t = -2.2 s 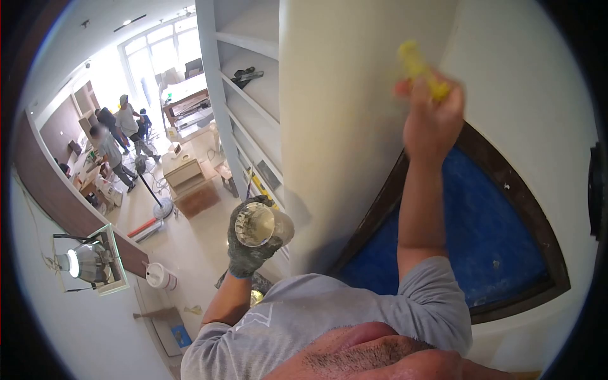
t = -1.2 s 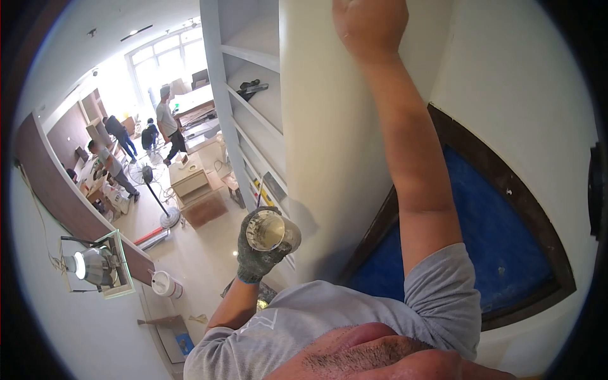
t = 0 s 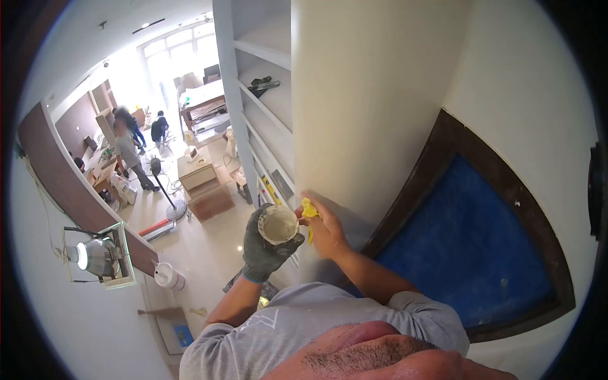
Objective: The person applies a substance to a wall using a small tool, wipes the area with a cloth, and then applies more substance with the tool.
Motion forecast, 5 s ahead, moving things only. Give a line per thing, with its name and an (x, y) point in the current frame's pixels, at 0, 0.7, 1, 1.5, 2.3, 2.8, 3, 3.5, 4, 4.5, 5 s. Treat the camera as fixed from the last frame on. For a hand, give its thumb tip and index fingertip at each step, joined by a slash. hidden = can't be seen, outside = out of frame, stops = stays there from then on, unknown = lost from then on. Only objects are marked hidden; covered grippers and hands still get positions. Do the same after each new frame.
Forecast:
clear plastic cup of putty: (278, 224) (272, 225) (270, 223) (264, 223) (289, 231) (301, 247) (305, 249) (306, 253) (305, 256) (304, 254) (301, 249)
small yellow cloth: (309, 211) (410, 10) outside (305, 103) (309, 197) (310, 227) (318, 230) (318, 233) stops
thin purple-handled brush: (259, 198) (255, 195) (255, 195) (247, 196) (262, 211) (250, 255) (265, 252) hidden hidden hidden hidden
left hand: (300, 239)/(272, 210) (293, 240)/(265, 209) (293, 239)/(266, 208) (288, 236)/(258, 206) (297, 250)/(273, 211) (272, 246)/(272, 228) (284, 249)/(290, 239) (292, 258)/(301, 248) (297, 254)/(300, 243) (291, 241)/(290, 235) (202, 112)/(193, 91)
right hand: (306, 216)/(300, 199) (413, 15)/(415, 7) outside (308, 112)/(294, 104) (284, 250)/(279, 221) (295, 262)/(298, 231) (299, 263)/(304, 233) (300, 264)/(303, 235) (297, 265)/(301, 237) stops

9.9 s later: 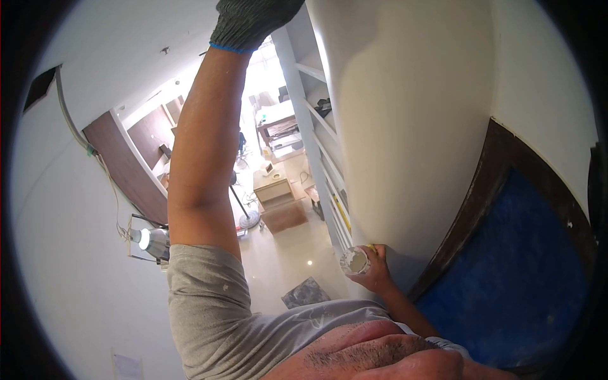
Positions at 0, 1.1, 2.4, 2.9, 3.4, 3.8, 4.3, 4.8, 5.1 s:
clear plastic cup of putty: (355, 262) (356, 261) (354, 258) (347, 251) (340, 263) (328, 246) (330, 244) (333, 246) (335, 247)
small yellow cloth: (372, 248) (371, 248) hidden hidden (347, 235) (327, 214) (329, 215) (332, 217) (333, 219)
thin purple-handled brush: hidden hidden (343, 247) (340, 236) (341, 243) (308, 234) (314, 234) (317, 235) (319, 236)
left hand: outside outside (346, 253)/(349, 242) (354, 278)/(343, 233) (336, 293)/(349, 249) (328, 284)/(342, 226) (331, 278)/(342, 228) unknown
right hand: (349, 276)/(359, 248) (350, 276)/(359, 248) (344, 276)/(354, 245) (348, 262)/(347, 239) (349, 238)/(343, 229) (362, 95)/(379, 49) unknown

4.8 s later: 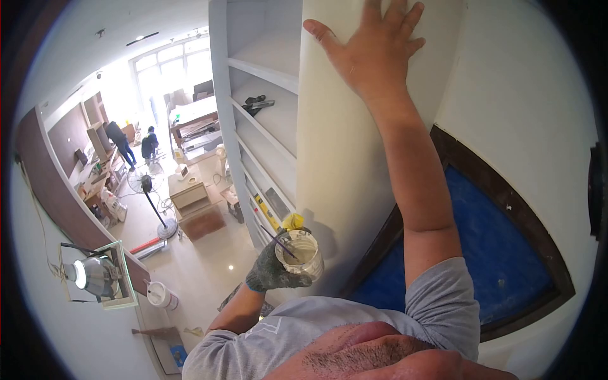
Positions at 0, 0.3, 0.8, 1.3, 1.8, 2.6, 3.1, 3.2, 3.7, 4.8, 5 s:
clear plastic cup of putty: (299, 252) (301, 253) (300, 254) (299, 255) (299, 255) (300, 258) (299, 259) (297, 256) (287, 271) (294, 263) (295, 261)
small yellow cloth: (293, 223) (294, 224) (295, 226) (293, 226) (293, 227) (295, 230) (293, 231) (291, 231) (286, 236) (399, 12) (387, 5)
thin purple-handled brush: (280, 243) (281, 244) (283, 246) (282, 248) (283, 249) (283, 250) (281, 251) (281, 250) (265, 257) (274, 251) (276, 252)
right hand: (313, 25)/outside (311, 31)/outside (325, 21)/outside (320, 23)/outside (336, 24)/outside (322, 30)/outside (299, 30)/outside (299, 39)/outside (296, 243)/(281, 237) (390, 15)/(400, 7) (388, 8)/(398, 0)

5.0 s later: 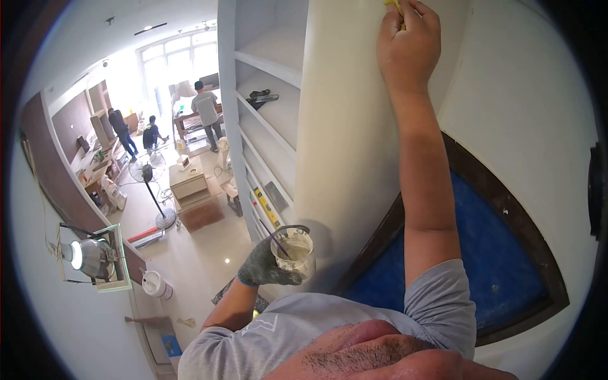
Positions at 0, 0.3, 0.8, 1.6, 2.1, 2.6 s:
small yellow cloth: (394, 6) (384, 0) (385, 0) (387, 0) (324, 1) outside
right hand: (395, 9)/(405, 1) (386, 5)/outside (337, 3)/outside (387, 9)/outside (329, 0)/outside outside

